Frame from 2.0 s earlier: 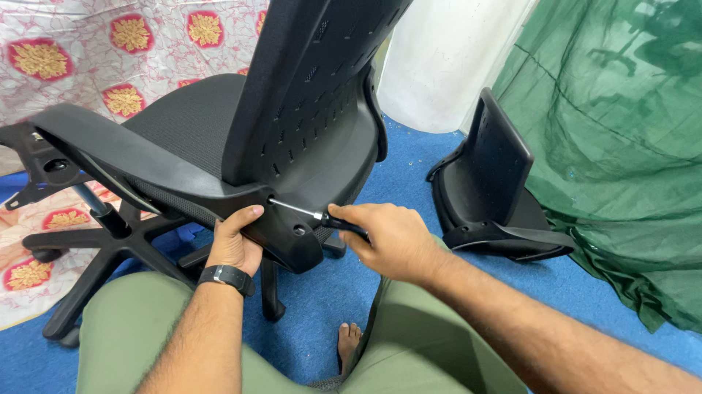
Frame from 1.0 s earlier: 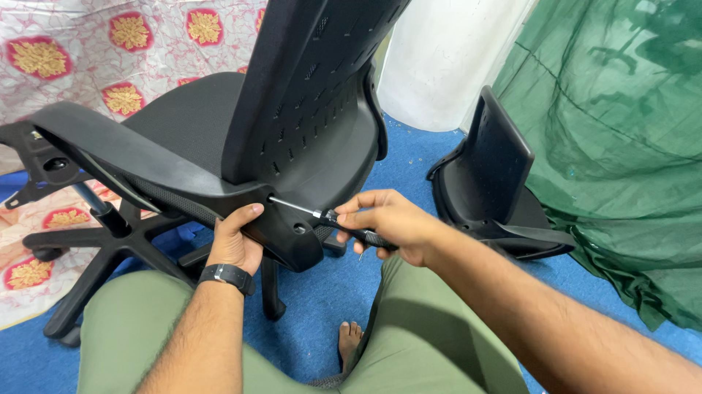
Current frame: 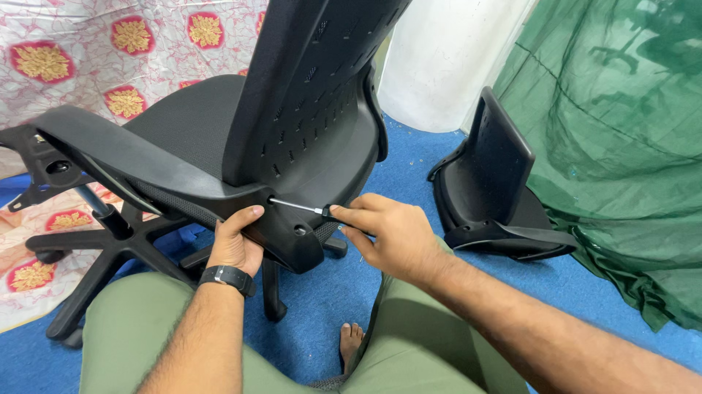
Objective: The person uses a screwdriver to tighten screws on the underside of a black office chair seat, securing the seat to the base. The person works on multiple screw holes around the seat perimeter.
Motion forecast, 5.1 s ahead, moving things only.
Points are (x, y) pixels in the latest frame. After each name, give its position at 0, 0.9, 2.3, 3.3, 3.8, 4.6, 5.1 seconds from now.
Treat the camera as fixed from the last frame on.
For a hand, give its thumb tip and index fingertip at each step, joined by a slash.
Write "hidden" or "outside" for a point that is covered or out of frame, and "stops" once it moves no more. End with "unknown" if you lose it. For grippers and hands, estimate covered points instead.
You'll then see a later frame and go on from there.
right hand: (348, 233)/(335, 209) (343, 228)/(330, 222) (346, 245)/(330, 219) (329, 236)/(316, 214) (334, 243)/(325, 221) (334, 232)/(322, 213) (342, 238)/(322, 213)

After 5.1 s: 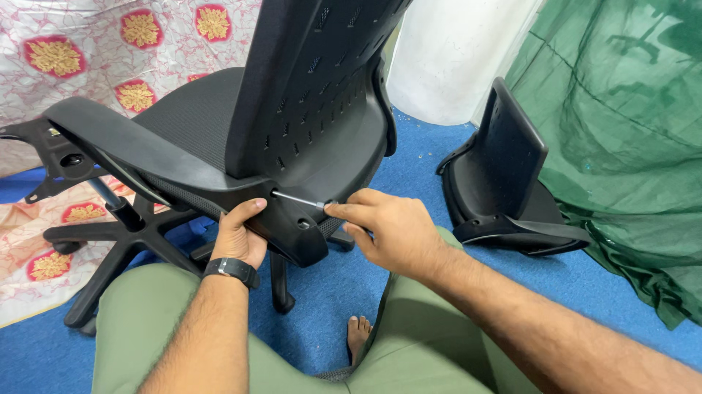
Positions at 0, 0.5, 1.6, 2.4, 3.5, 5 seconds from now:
black-handled screwdriver: (330, 208) (329, 216) (329, 214) (327, 215) (328, 213) (310, 223)
black office chair on wheels: (276, 130) (275, 128) (272, 134) (270, 134) (271, 134) (254, 137)
left hand: (261, 202)/(258, 187) (261, 199)/(257, 185) (260, 206)/(253, 187) (258, 206)/(252, 188) (258, 208)/(249, 187) (276, 217)/(257, 209)
right hand: (350, 232)/(330, 208) (341, 225)/(332, 211) (346, 235)/(331, 209) (340, 236)/(331, 207) (338, 225)/(334, 203) (316, 225)/(318, 247)

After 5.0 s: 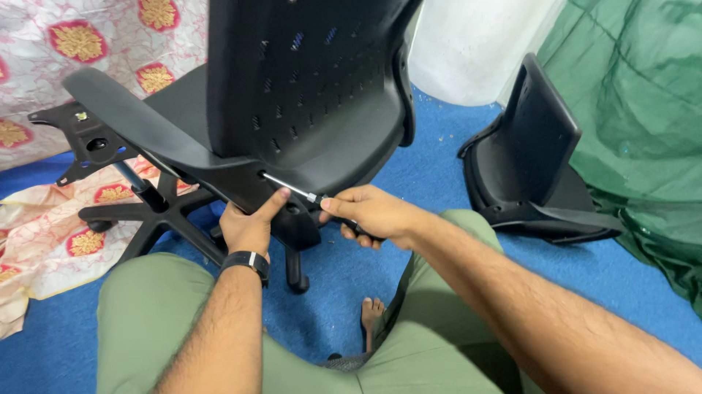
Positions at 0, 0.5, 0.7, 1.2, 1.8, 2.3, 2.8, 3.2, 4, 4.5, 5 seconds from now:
black-handled screwdriver: (320, 200) (419, 222) (440, 235) (449, 269) (424, 301) (423, 285) (407, 280) (420, 255) (427, 236) (424, 227) (401, 222)
black office chair on wheels: (269, 109) (300, 220) (300, 220) (300, 220) (300, 220) (300, 220) (300, 220) (300, 220) (307, 121) (317, 145) (326, 151)
small silver screw: hidden (399, 297) (399, 297) (399, 297) (399, 297) hidden hidden hidden (419, 249) (414, 238) hidden
left hand: (286, 192)/(269, 183) (260, 232)/(260, 242) (295, 242)/(297, 252) (368, 273)/(365, 280) (385, 292)/(385, 295) (381, 292)/(382, 294) (385, 294)/(385, 297) (380, 272)/(378, 274) (334, 210)/(315, 195) (368, 235)/(345, 219) (374, 250)/(356, 229)
right hand: (326, 202)/(328, 225) (415, 237)/(418, 233) (436, 251)/(437, 250) (428, 276)/(441, 282) (413, 305)/(413, 303) (413, 291)/(415, 292) (396, 288)/(397, 287) (404, 264)/(405, 264) (407, 254)/(406, 251) (402, 244)/(400, 241) (389, 240)/(388, 235)

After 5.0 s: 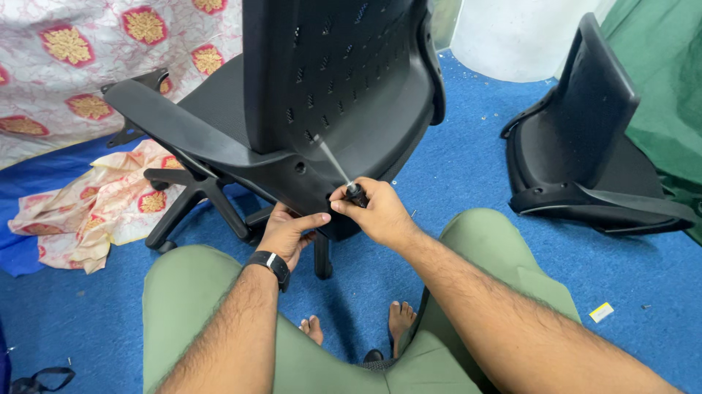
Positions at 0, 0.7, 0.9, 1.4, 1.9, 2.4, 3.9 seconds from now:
black-handled screwdriver: (350, 186) (341, 200) (334, 204) (329, 205) (340, 199) (376, 190) (399, 203)
black office chair on wheels: (296, 115) (305, 111) (307, 112) (306, 111) (304, 107) (305, 102) (291, 100)
left hand: (326, 217)/(311, 195) (326, 220)/(311, 203) (326, 219)/(314, 202) (327, 218)/(313, 204) (326, 215)/(314, 198) (330, 211)/(315, 189) (341, 198)/(319, 176)
right hand: (335, 205)/(336, 200) (334, 203)/(340, 197) (331, 206)/(338, 197) (332, 212)/(331, 195) (328, 211)/(327, 198) (353, 197)/(358, 203) (405, 222)/(408, 206)

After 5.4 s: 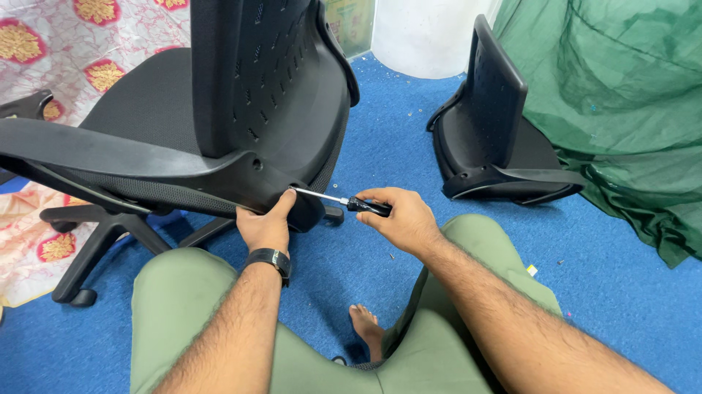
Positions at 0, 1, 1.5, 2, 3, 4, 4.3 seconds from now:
black-handled screwdriver: (350, 202) (330, 201) (326, 209) (324, 211) (322, 221) (321, 217) (323, 206)
black office chair on wheels: (223, 120) (211, 113) (224, 107) (220, 107) stops
left hand: (291, 191)/(265, 182) (277, 197)/(258, 190) (273, 201)/(255, 192) stops
right hand: (359, 219)/(359, 200) (345, 218)/(348, 201) (343, 226)/(348, 209) (336, 223)/(344, 207) (332, 246)/(337, 230) (327, 230)/(332, 232) (333, 221)/(332, 202)

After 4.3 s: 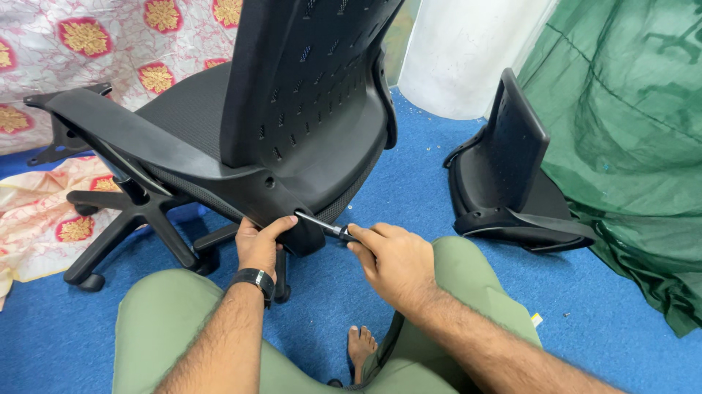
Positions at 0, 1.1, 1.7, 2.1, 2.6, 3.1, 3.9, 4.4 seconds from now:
black-handled screwdriver: (343, 234) (340, 249) (343, 243) (342, 241) (334, 253) (340, 257) (334, 244) (336, 247)
right hand: (351, 250)/(352, 232) (346, 255)/(349, 246) (350, 250)/(343, 243) (350, 261)/(345, 238) (338, 283)/(335, 258) (342, 270)/(348, 255) (345, 260)/(344, 239) (340, 266)/(343, 243)

